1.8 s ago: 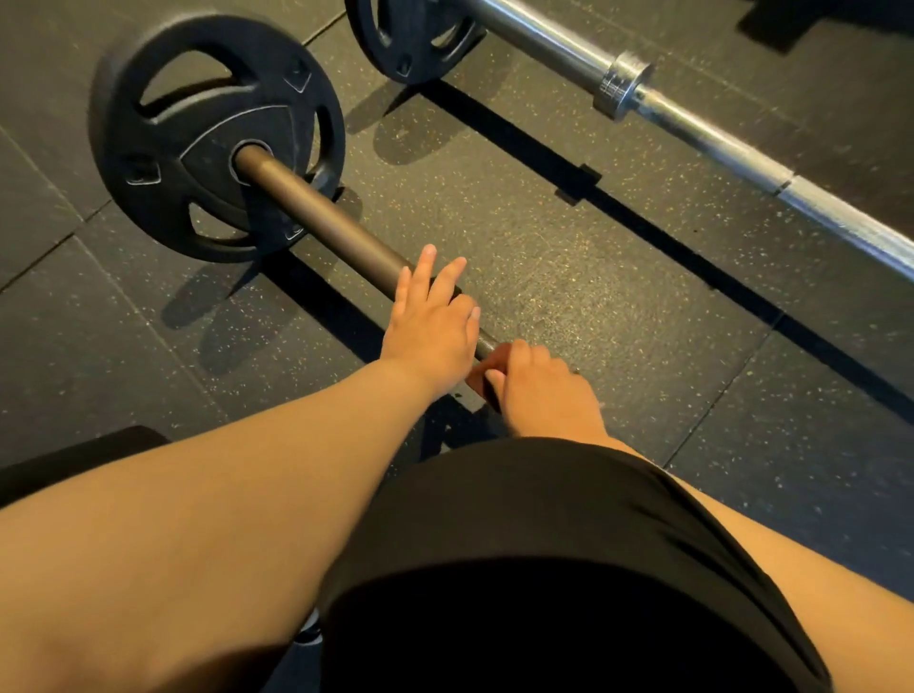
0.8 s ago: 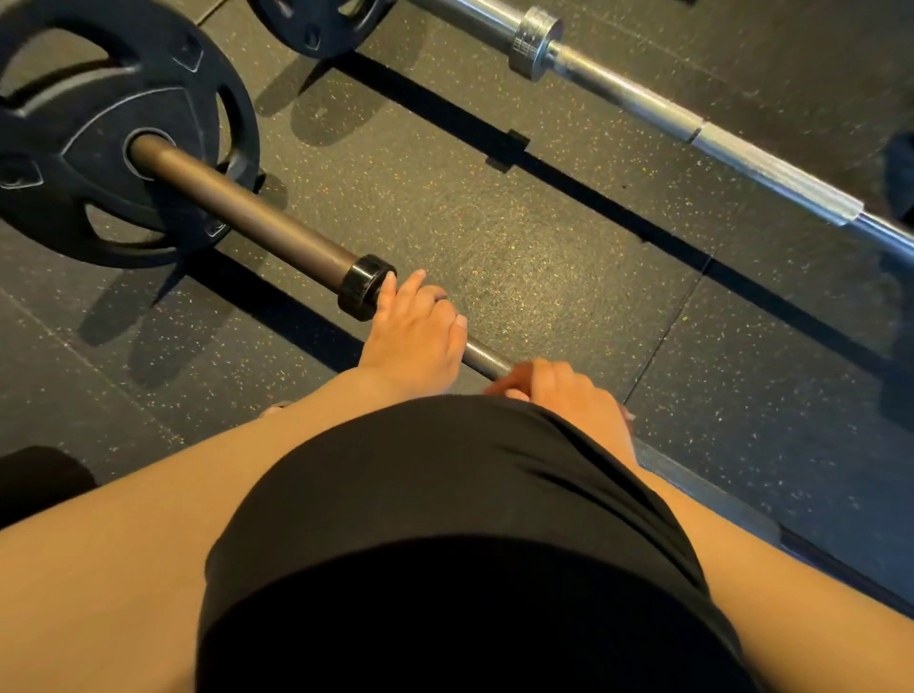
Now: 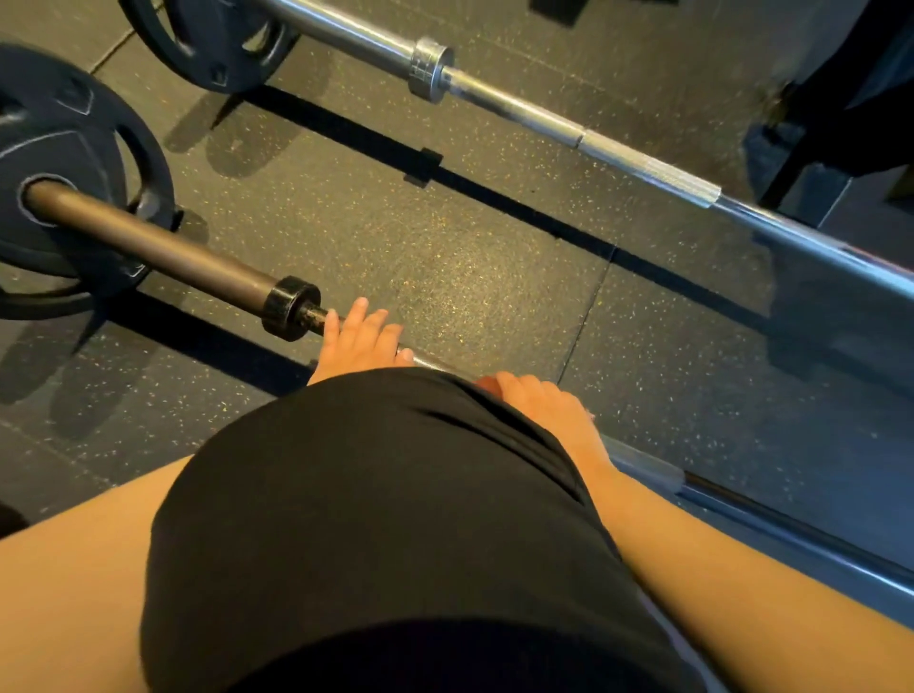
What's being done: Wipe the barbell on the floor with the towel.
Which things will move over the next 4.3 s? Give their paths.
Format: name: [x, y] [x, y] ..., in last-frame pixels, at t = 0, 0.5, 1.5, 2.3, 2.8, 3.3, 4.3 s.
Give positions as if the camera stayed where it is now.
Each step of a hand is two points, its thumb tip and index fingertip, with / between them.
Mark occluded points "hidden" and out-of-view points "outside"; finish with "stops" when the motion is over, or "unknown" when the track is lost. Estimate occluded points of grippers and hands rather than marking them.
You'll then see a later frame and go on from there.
brown towel: [491, 386] [570, 404] [484, 385] [449, 380] [428, 377] [380, 349] [471, 381]
left hand: [399, 346]/[392, 320] [420, 362]/[419, 329] [446, 366]/[448, 346] [414, 326]/[401, 349] [381, 327]/[378, 325] [347, 342]/[344, 306] [346, 328]/[336, 299]
right hand: [481, 416]/[494, 390] [469, 404]/[485, 383] [482, 392]/[497, 366] unknown

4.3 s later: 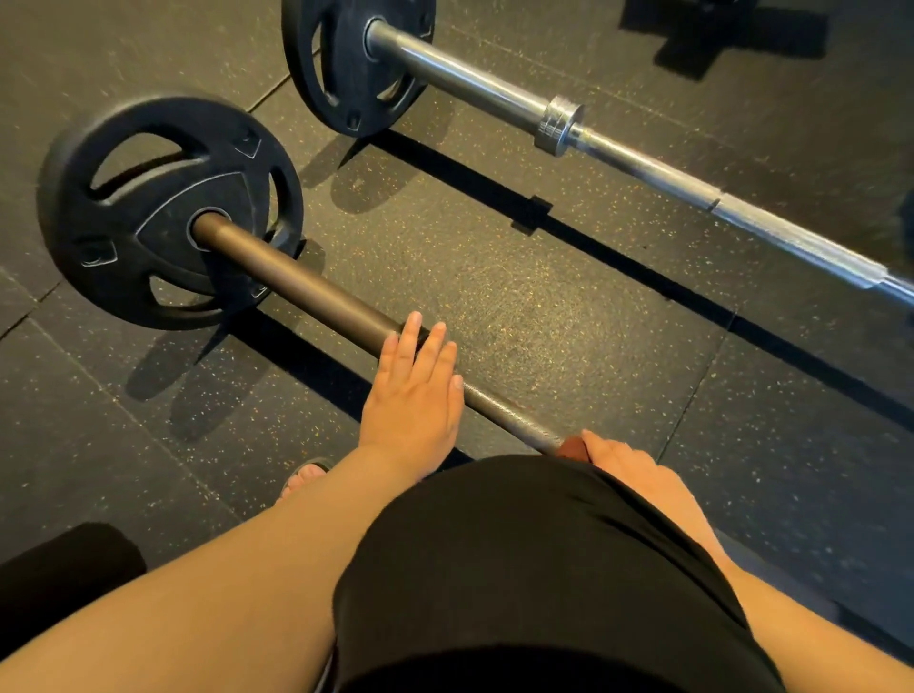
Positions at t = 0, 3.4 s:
brown towel: [574, 449] outside
right hand: [555, 478]/[571, 449] outside

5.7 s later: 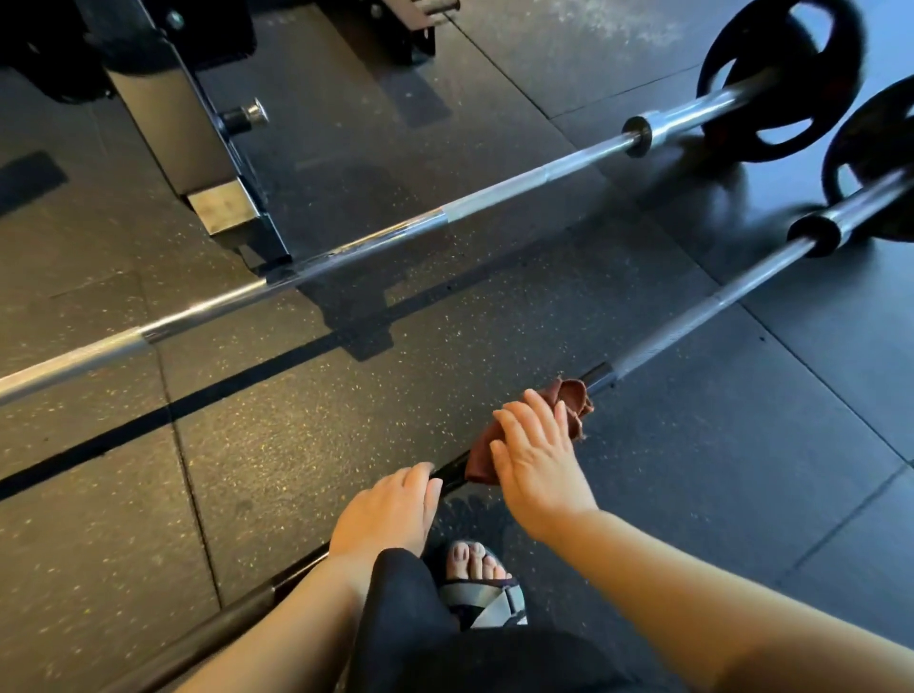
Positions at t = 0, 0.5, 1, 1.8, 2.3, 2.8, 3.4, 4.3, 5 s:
brown towel: [526, 432] [501, 455] [497, 451] [526, 433] [547, 424] [526, 438] [528, 441] [525, 433] [512, 446]
left hand: [436, 471]/[433, 452] [429, 480]/[423, 464] [421, 459]/[415, 479] [415, 456]/[412, 492] [431, 443]/[431, 474] stops
right hand: [500, 436]/[498, 408] [472, 466]/[464, 426] [479, 473]/[465, 438] [541, 445]/[511, 412] [495, 451]/[501, 443] [479, 454]/[486, 453] [496, 443]/[505, 444] [477, 445]/[481, 452] [506, 440]/[517, 432]

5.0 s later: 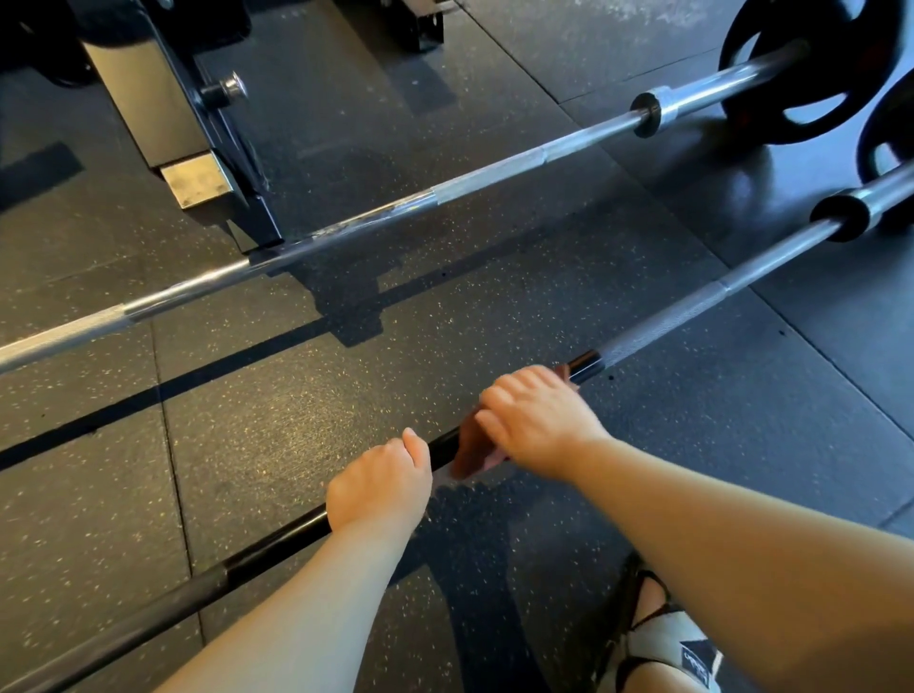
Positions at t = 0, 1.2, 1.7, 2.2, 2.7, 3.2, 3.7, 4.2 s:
brown towel: [488, 434] [481, 442] [508, 407] [575, 373] [598, 357] [609, 351] [619, 347] [632, 343]
left hand: [406, 426]/[402, 464] [403, 427]/[401, 466] [460, 402]/[459, 442] [548, 356]/[535, 383] [553, 350]/[540, 381] [587, 335]/[579, 368] [595, 334]/[580, 367] [597, 329]/[579, 361]
right hand: [481, 427]/[496, 420] [490, 427]/[481, 397] [524, 384]/[526, 386] [585, 347]/[586, 362] [622, 330]/[616, 342] [626, 326]/[621, 336] [639, 332]/[624, 328] [646, 328]/[636, 327]

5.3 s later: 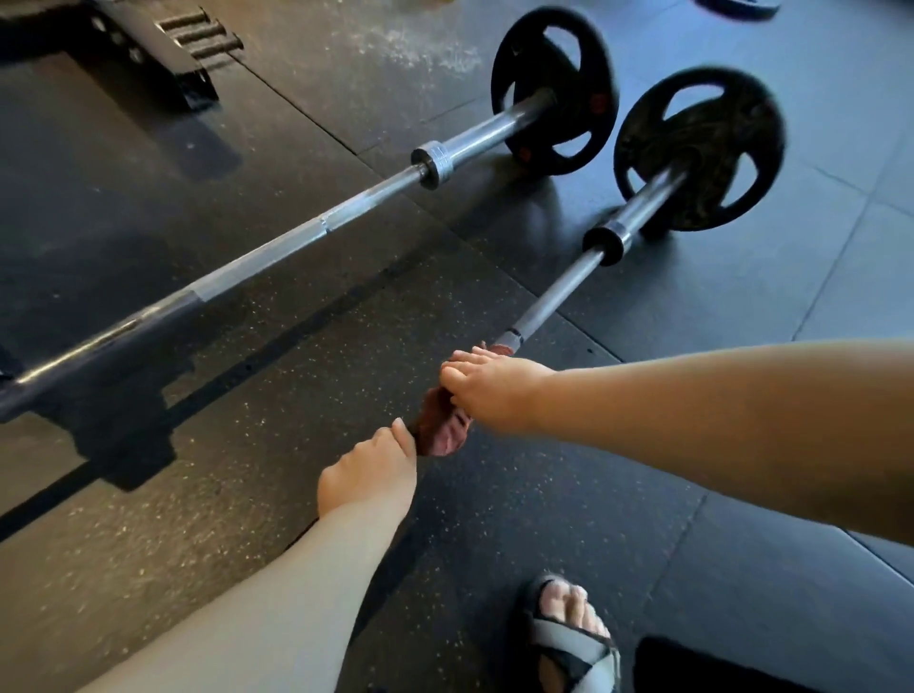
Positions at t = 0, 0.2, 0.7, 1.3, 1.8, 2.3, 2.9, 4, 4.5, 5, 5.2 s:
brown towel: [448, 416] [449, 418] [493, 364] [521, 330] [523, 326] [519, 326] [488, 306] hidden hidden hidden hidden
left hand: [400, 417]/[390, 452] [413, 410]/[402, 443] [468, 361]/[452, 388] [476, 360]/[456, 392] [472, 359]/[457, 386] [488, 379]/[468, 353] [496, 292]/[482, 289] unknown
right hand: [457, 407]/[439, 382] [443, 410]/[436, 397] [500, 348]/[488, 346] [534, 307]/[526, 304] [535, 300]/[528, 305] [527, 300]/[525, 313] [513, 282]/[499, 286] unknown

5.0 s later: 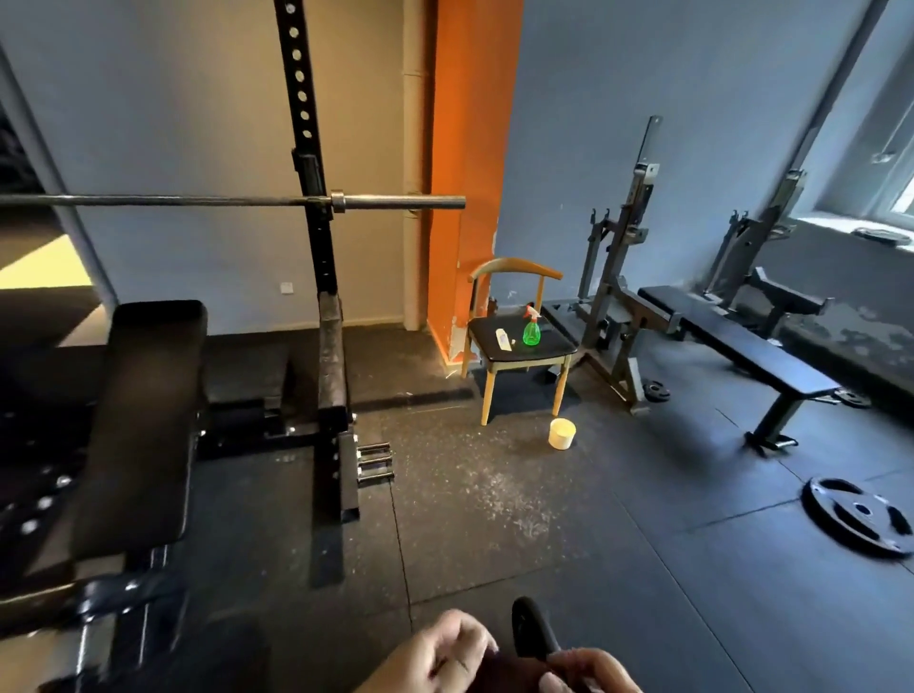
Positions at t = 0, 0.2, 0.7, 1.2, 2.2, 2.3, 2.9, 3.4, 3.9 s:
brown towel: hidden [566, 670] [725, 580] [733, 489] [639, 407] [602, 393] [470, 355] [378, 363] [334, 382]

